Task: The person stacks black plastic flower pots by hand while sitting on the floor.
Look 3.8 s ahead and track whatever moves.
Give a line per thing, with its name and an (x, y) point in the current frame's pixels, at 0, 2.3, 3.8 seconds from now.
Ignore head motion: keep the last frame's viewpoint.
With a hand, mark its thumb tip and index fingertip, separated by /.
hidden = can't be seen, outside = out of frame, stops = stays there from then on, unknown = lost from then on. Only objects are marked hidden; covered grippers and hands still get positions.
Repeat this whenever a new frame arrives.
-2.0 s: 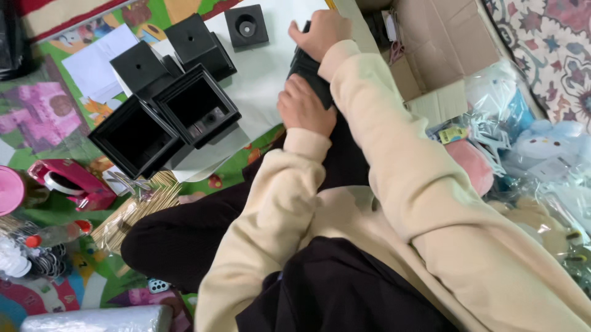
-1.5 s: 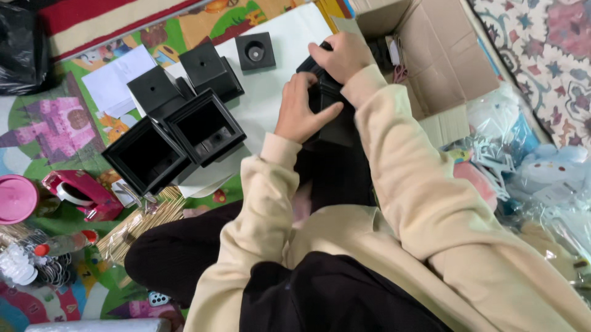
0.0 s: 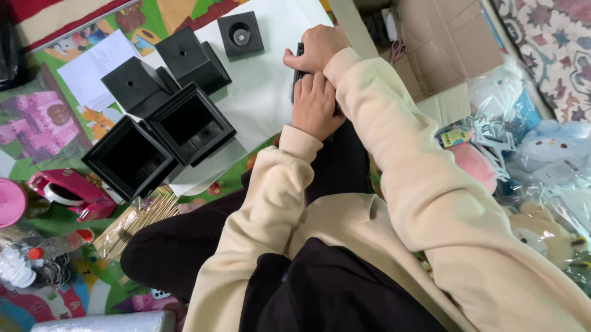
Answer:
black square plastic flower pot: (319, 92) (277, 78) (252, 71)
black square plastic flower pot: hidden (324, 37) (330, 88)
black square plastic flower pot: (301, 55) outside (320, 66)
left hand: (342, 104)/(333, 88) (307, 95)/(294, 100) (341, 116)/(312, 67)
right hand: (280, 53)/(310, 59) outside (291, 53)/(324, 65)

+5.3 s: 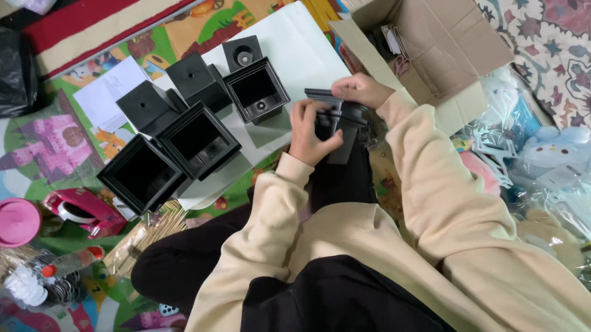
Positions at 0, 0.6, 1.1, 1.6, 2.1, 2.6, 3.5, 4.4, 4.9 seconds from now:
black square plastic flower pot: (340, 134) (327, 129) (335, 121) (328, 117) (337, 138) (344, 130) (334, 121) (328, 136) (332, 118)
black square plastic flower pot: (328, 98) (312, 99) (310, 92) (302, 92) (332, 96) (321, 94) (306, 101) (328, 106) (324, 89)
left hand: (342, 136)/(328, 112) (332, 129)/(321, 113) (346, 135)/(324, 106) (335, 136)/(327, 110) (338, 143)/(322, 113) (355, 154)/(336, 115) (341, 144)/(326, 113) (322, 160)/(321, 119) (327, 139)/(304, 92)
right hand: (322, 91)/(320, 98) (303, 106)/(314, 110) (297, 94)/(318, 102) (292, 93)/(313, 103) (332, 107)/(343, 111) (318, 94)/(325, 102) (286, 94)/(309, 102) (320, 127)/(313, 95) (308, 87)/(321, 94)

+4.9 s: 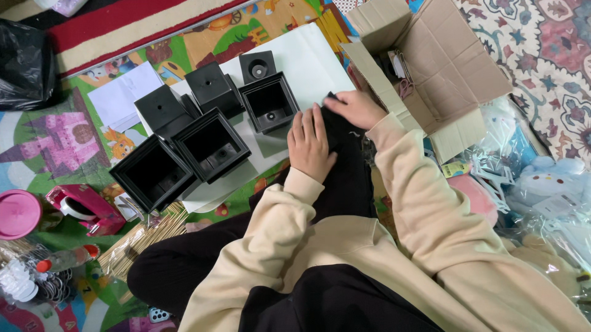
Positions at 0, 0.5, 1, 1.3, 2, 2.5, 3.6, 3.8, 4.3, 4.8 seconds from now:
black square plastic flower pot: (340, 134) (343, 131) (337, 151) (326, 162) (340, 158) (337, 153) (344, 171) (340, 170) (329, 184) (317, 170)
black square plastic flower pot: (334, 106) (342, 101) (332, 123) (335, 133) (352, 140) (347, 132) (359, 151) (356, 161) (360, 173) (352, 160)
left hand: (333, 154)/(316, 108) (347, 158)/(323, 105) (334, 179)/(319, 137) (338, 181)/(299, 144) (355, 179)/(315, 136) (354, 175)/(318, 133) (361, 180)/(339, 148) (350, 179)/(337, 155) (343, 223)/(323, 151) (328, 206)/(317, 149)
right hand: (319, 104)/(331, 111) (330, 105)/(345, 116) (329, 121)/(350, 130) (355, 118)/(345, 119) (338, 157)/(354, 161) (341, 138)/(355, 153) (339, 165)/(349, 168) (329, 182)/(341, 185) (351, 208)/(360, 199) (358, 205)/(344, 128)

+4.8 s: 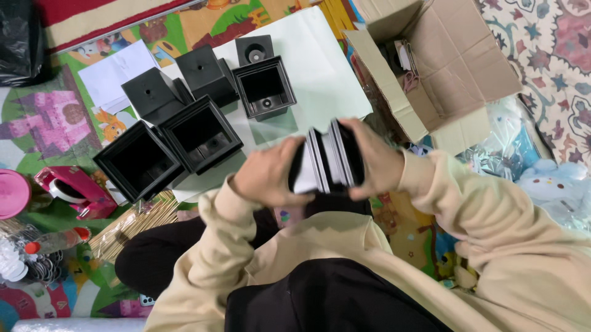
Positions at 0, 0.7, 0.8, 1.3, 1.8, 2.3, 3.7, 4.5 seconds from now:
black square plastic flower pot: (264, 88) (264, 88) (264, 88) (264, 88) (264, 88) (264, 88) (264, 88) outside
black square plastic flower pot: (307, 166) (250, 208) (244, 200) (302, 197) (316, 152) (367, 62) (314, 43) (314, 43)
black square plastic flower pot: (344, 157) (372, 161) (457, 103) (330, 86) (312, 58) stops
left hand: (317, 203)/(308, 143) (253, 230)/(240, 188) (250, 225)/(238, 180) (291, 234)/(291, 177) (322, 193)/(293, 143) (317, 209)/(313, 177) (346, 158)/(351, 153) (344, 131)/(343, 114)
right hand: (347, 204)/(337, 123) (417, 167)/(388, 150) (446, 133)/(440, 90) (331, 121)/(317, 59) (341, 153)/(345, 117) (385, 57)/(387, 47) (297, 105)/(289, 92) outside

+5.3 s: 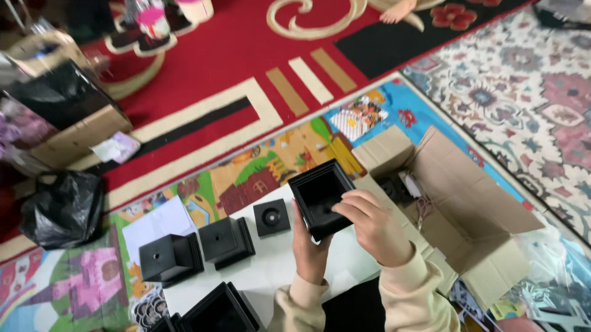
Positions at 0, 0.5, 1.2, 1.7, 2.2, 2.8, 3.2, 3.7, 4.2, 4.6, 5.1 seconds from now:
black square plastic flower pot: (323, 197) (318, 199) (317, 224) stops
nested black square flower pots: (220, 314) (220, 314) (220, 314) (220, 314) (220, 314) (220, 314) (220, 314) (220, 314) (224, 322) (273, 314) (326, 196)
left hand: (333, 234)/(294, 209) (335, 241)/(290, 207) (291, 305)/(267, 289) outside (219, 212)/(211, 199) outside outside outside outside outside/(224, 324) (355, 238)/(267, 181)
right hand: (358, 215)/(338, 213) (350, 211)/(335, 216) (291, 301)/(285, 280) (248, 327)/(256, 290) outside (310, 315)/outside (249, 240)/(262, 254) (278, 254)/(274, 258) (247, 323)/(250, 290) (316, 287)/(315, 270) (387, 204)/(382, 207)

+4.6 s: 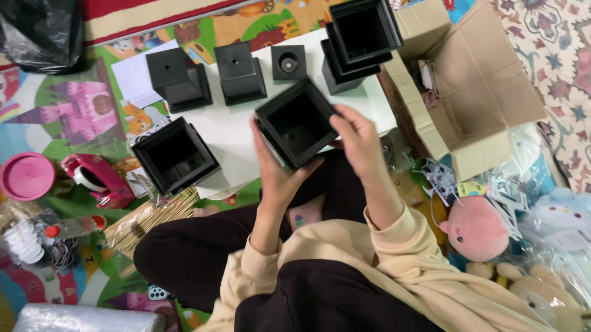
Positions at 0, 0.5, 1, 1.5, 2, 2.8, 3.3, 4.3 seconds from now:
nested black square flower pots: (297, 123) outside outside outside outside stops
black square plastic flower pot: (175, 155) (175, 155) (175, 155) (175, 155) (175, 155) (194, 137) outside outside
left hand: (321, 161)/(247, 126) (412, 39)/outside (387, 52)/outside (383, 57)/outside (290, 116)/(220, 57) (167, 165)/(157, 140) outside (406, 58)/outside
right hand: (336, 118)/(335, 107) outside (423, 14)/(408, 13) (416, 25)/(403, 22) (293, 96)/(302, 52) (218, 163)/(220, 132) outside outside

